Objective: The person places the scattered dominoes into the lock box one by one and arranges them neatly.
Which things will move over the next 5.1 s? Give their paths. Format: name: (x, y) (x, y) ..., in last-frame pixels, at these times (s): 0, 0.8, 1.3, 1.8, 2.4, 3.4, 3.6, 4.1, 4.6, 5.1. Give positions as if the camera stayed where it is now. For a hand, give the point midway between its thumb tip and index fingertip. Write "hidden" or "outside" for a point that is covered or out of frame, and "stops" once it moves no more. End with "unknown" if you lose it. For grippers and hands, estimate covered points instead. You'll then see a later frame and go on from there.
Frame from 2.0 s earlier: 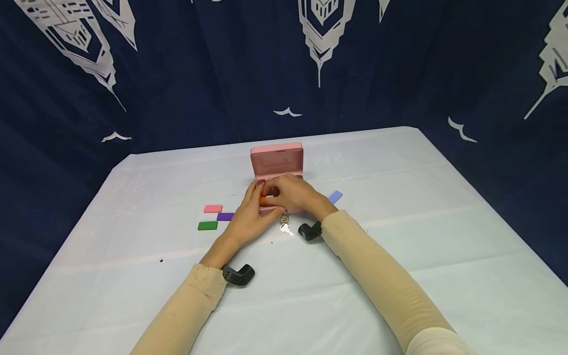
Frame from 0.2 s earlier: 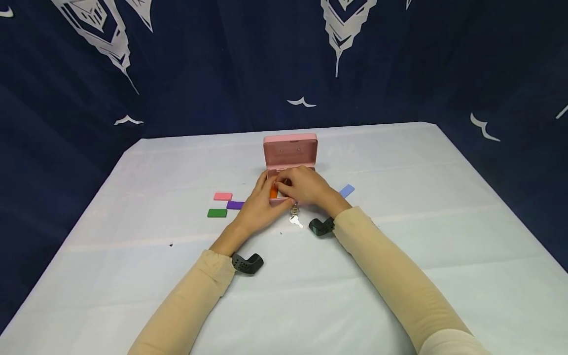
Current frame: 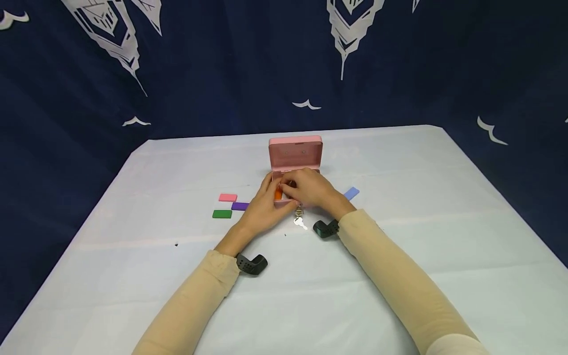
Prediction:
right hand: (288, 188) (288, 188) (286, 189) (284, 194) (283, 187) (286, 198) (286, 200) (286, 197) (298, 180) (346, 191)

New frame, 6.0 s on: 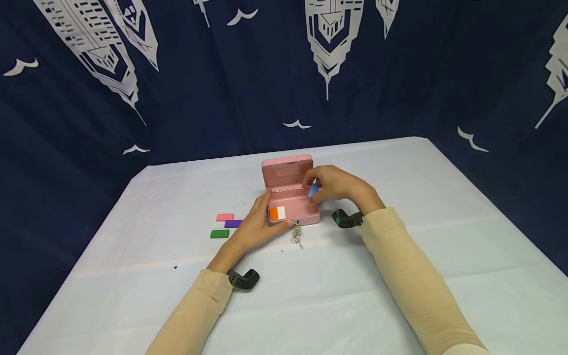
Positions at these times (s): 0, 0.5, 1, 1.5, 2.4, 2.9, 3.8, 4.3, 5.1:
light blue domino: (313, 190) (297, 205) (289, 210) stops
right hand: (314, 194) (299, 208) (292, 214) (289, 213) (283, 213) (282, 211) (291, 212) (290, 204) (312, 198)

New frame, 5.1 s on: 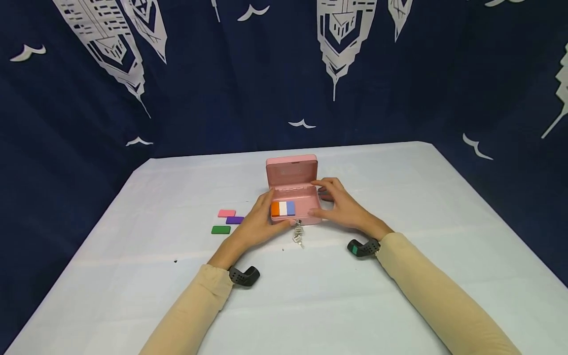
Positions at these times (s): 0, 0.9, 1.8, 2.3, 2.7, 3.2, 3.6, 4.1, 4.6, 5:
purple domino: (234, 220) (234, 220) (234, 220) (234, 220) (241, 222) (245, 218) stops
left hand: (290, 204) (261, 197) (254, 204) (250, 213) (245, 214) stops

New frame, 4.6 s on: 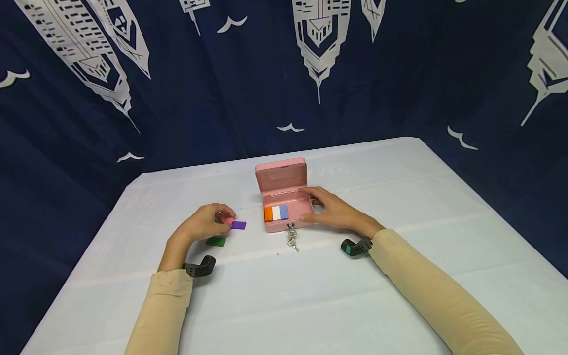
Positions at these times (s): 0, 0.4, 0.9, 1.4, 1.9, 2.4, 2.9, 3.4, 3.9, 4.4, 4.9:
pink domino: (229, 221) (229, 221) (229, 220) (230, 220) (230, 220) (230, 221) (230, 221) (230, 221) (230, 221) (229, 211) (237, 206)
left hand: (238, 223) (238, 223) (239, 222) (239, 221) (239, 221) (239, 221) (240, 221) (240, 221) (240, 220) (239, 211) (248, 206)

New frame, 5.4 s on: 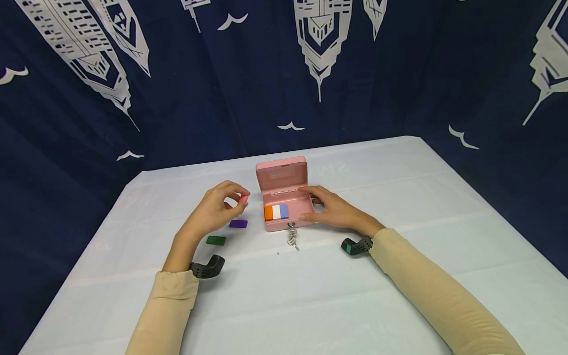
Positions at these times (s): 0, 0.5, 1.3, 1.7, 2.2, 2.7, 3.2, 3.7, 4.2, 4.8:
pink domino: (243, 200) (247, 205) (248, 209) (248, 209) (249, 210) (249, 211) (252, 212) (258, 215) (261, 214) (265, 214)
left hand: (254, 201) (258, 208) (259, 212) (259, 211) (259, 211) (260, 212) (262, 214) (268, 215) (271, 216) (274, 214)

